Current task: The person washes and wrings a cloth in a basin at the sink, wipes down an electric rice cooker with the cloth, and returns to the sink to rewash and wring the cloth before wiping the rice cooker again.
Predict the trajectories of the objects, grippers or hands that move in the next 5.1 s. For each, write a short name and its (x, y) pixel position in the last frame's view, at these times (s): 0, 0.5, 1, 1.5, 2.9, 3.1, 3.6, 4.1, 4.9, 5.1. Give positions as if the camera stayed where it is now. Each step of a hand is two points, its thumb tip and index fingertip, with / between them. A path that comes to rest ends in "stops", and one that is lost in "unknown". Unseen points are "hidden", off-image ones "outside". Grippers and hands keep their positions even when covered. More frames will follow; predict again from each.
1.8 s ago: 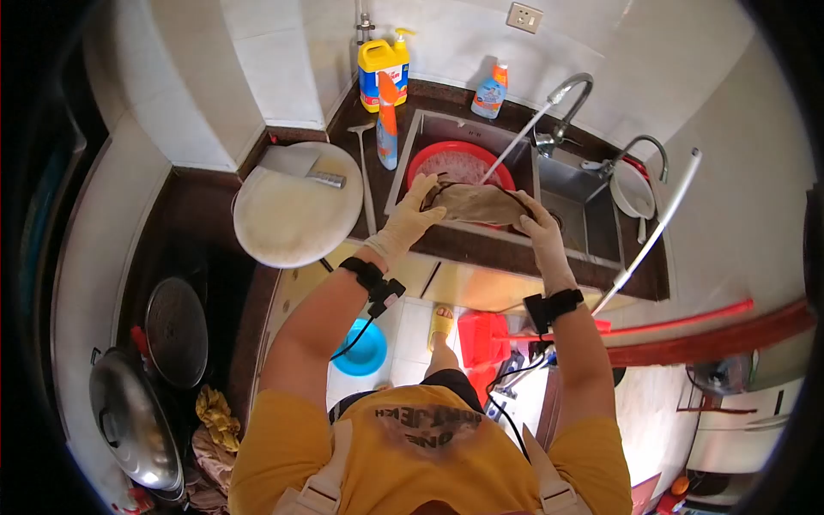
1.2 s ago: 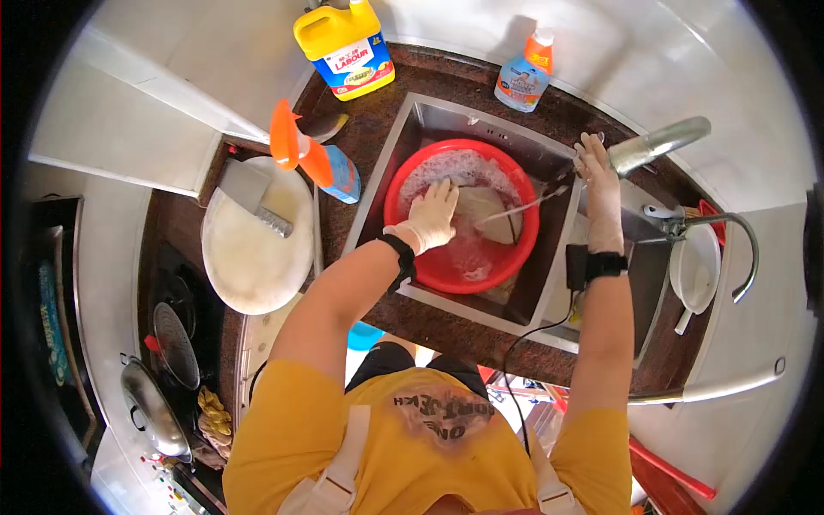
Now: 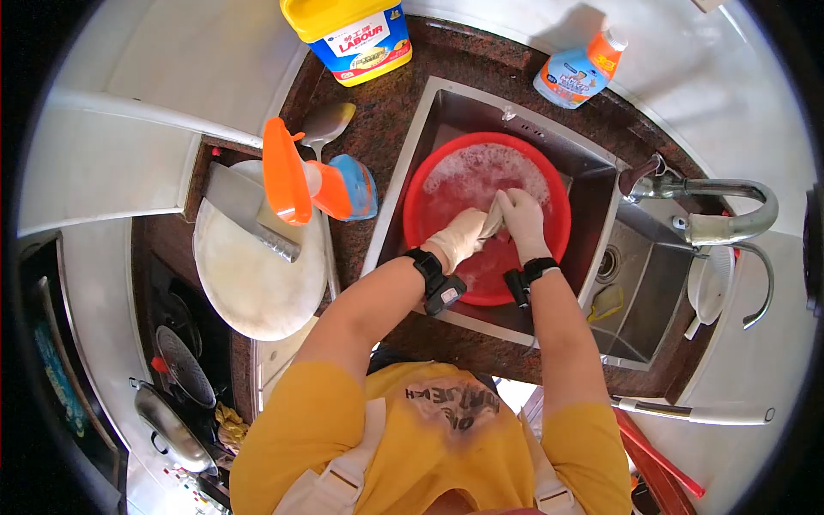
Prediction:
beige cloth with brown trim: (491, 223) (480, 223) (491, 225) (483, 221) (496, 204) (498, 188) (481, 230) (511, 248) (502, 267) (506, 271)
left hand: (496, 212)/(500, 220) (475, 185)/(493, 207) (484, 195)/(494, 200) (465, 221)/(456, 211) (482, 188)/(479, 172) (480, 259)/(492, 212) (467, 250)/(464, 245) (489, 224)/(509, 226) (513, 284)/(514, 278) (522, 292)/(517, 289)
right hand: (498, 194)/(502, 192) (483, 212)/(485, 197) (505, 190)/(500, 182) (505, 213)/(509, 203) (527, 187)/(527, 158) (508, 223)/(499, 187) (478, 264)/(477, 249) (554, 237)/(520, 216) (494, 269)/(485, 227) (495, 274)/(484, 234)

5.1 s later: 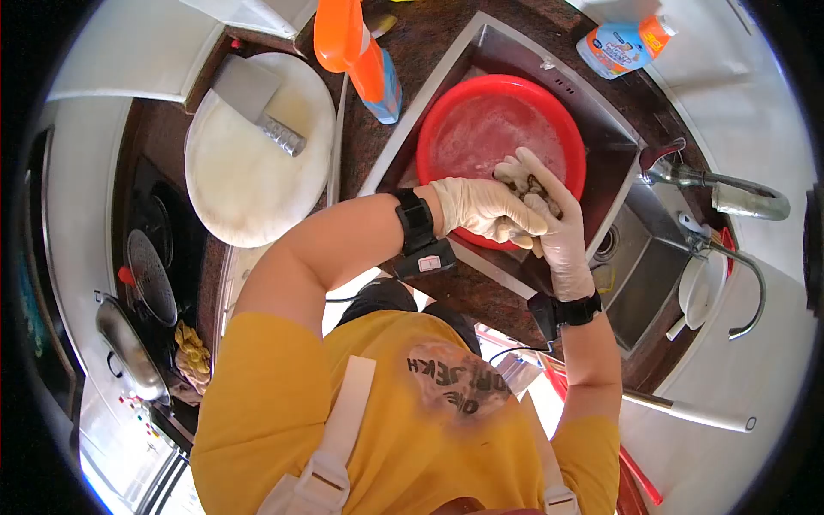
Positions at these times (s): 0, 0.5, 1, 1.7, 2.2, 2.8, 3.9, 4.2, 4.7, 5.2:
beige cloth with brown trim: (533, 196) (534, 212) (562, 247) (525, 226) (503, 208) (322, 350) (216, 482) (189, 475) (185, 448) (181, 454)
left hand: (545, 223)/(539, 219) (545, 244)/(541, 241) (557, 277)/(567, 269) (548, 239)/(540, 232) (502, 222)/(491, 198) (270, 386)/(265, 358) (232, 493)/(225, 490) (184, 478)/(179, 486) (169, 444)/(162, 442) (185, 455)/(166, 444)
right hand: (523, 194)/(517, 152) (542, 183)/(522, 175) (545, 265)/(528, 219) (526, 186)/(504, 185) (507, 183)/(495, 170) (390, 286)/(372, 270) (202, 476)/(201, 474) (162, 457)/(155, 455) (158, 432)/(149, 432) (154, 432)/(146, 428)

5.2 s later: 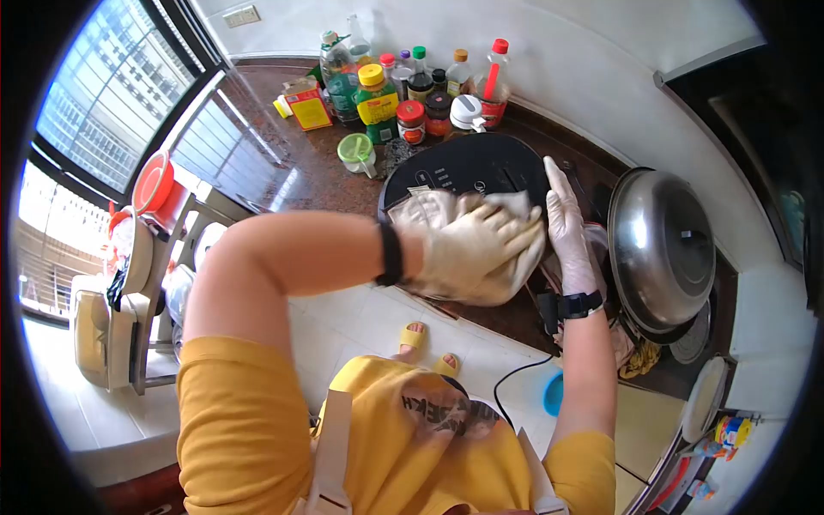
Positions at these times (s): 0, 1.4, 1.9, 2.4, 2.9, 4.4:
beige cloth with brown trim: (474, 245) (412, 207) (405, 204) (380, 190) (448, 134) (454, 243)
left hand: (498, 281)/(531, 220) (411, 143)/(412, 143) (448, 174)/(475, 144) (408, 306)/(447, 263) (422, 304)/(458, 258) (413, 159)/(413, 126)
right hand: (547, 186)/(553, 155) (539, 198)/(543, 164) (537, 198)/(543, 155) (396, 203)/(368, 172) (461, 120)/(457, 126) (441, 267)/(440, 252)

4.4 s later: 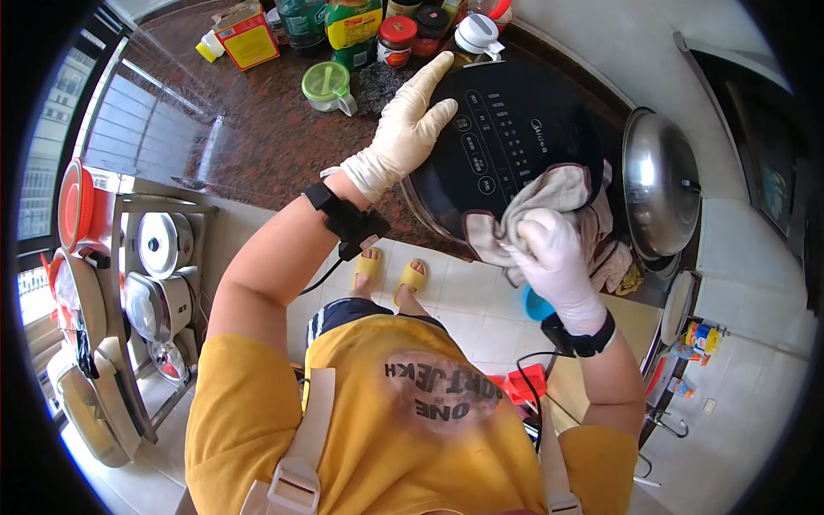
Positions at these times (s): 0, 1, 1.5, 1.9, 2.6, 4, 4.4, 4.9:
beige cloth with brown trim: (528, 216) (430, 242) (547, 105) (608, 164) (620, 146) (590, 144) (534, 144) (562, 229)
black electric rice cooker: (502, 152) (510, 147) (495, 155) (497, 157) (468, 141) (415, 157) (424, 152) (424, 142)
left hand: (452, 102)/(447, 57) (442, 96)/(445, 60) (447, 96)/(453, 61) (491, 183)/(499, 103) (504, 233)/(536, 145) (499, 188)/(483, 101) (503, 185)/(484, 101) (501, 185)/(491, 108)
right hand: (511, 244)/(515, 230) (459, 252)/(430, 244) (566, 127)/(551, 102) (608, 186)/(610, 159) (622, 164)/(619, 146) (593, 149)/(592, 132) (538, 130)/(537, 124) (556, 227)/(562, 217)

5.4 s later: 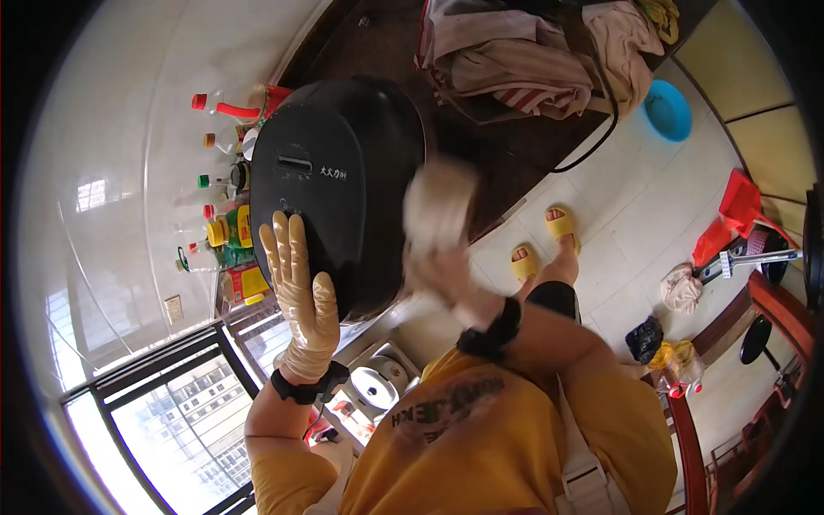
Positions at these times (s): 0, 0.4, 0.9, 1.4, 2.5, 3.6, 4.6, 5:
beige cloth with brown trim: (440, 209) (461, 140) (459, 259) (388, 288) (476, 343) (423, 321) (324, 268) (408, 242)
black electric rice cooker: (335, 193) (353, 181) (352, 178) (357, 174) (357, 174) (357, 174) (356, 164) (377, 164)
left hand: (328, 271)/(294, 217) (355, 249)/(315, 199) (355, 247)/(311, 199) (289, 311)/(244, 241) (475, 354)/(459, 344) (392, 303)/(388, 306) (314, 269)/(304, 254) (415, 220)/(382, 245)
right hand: (410, 224)/(418, 210) (462, 123)/(450, 129) (434, 268)/(443, 249) (416, 325)/(393, 319) (440, 330)/(450, 326) (456, 413)/(430, 409) (285, 124)/(274, 101) (280, 148)/(269, 121)

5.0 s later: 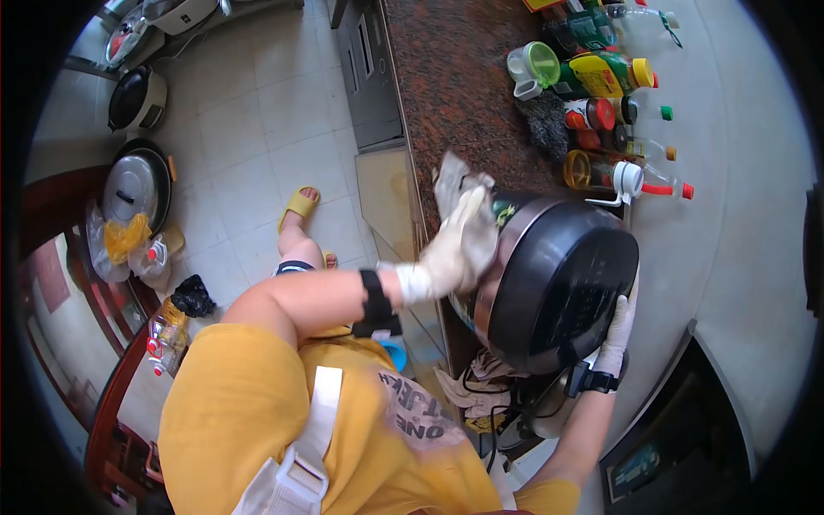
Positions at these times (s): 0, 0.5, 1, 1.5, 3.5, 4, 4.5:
beige cloth with brown trim: (466, 212) (564, 185) (498, 226) (555, 198) (579, 188) (514, 215) (562, 211)
black electric rice cooker: (551, 283) (548, 294) (542, 309) (546, 299) (547, 318) (532, 317) (532, 314)
left hand: (481, 236)/(483, 190) (586, 207)/(599, 197) (524, 247)/(528, 241) (561, 175)/(576, 164) (580, 189)/(595, 183) (504, 213)/(505, 212) (569, 197)/(569, 191)
right hand: (623, 288)/(633, 262) (630, 282)/(638, 262) (599, 339)/(606, 333) (610, 324)/(622, 320) (607, 325)/(609, 328) (598, 335)/(600, 339) (598, 338)/(606, 330)

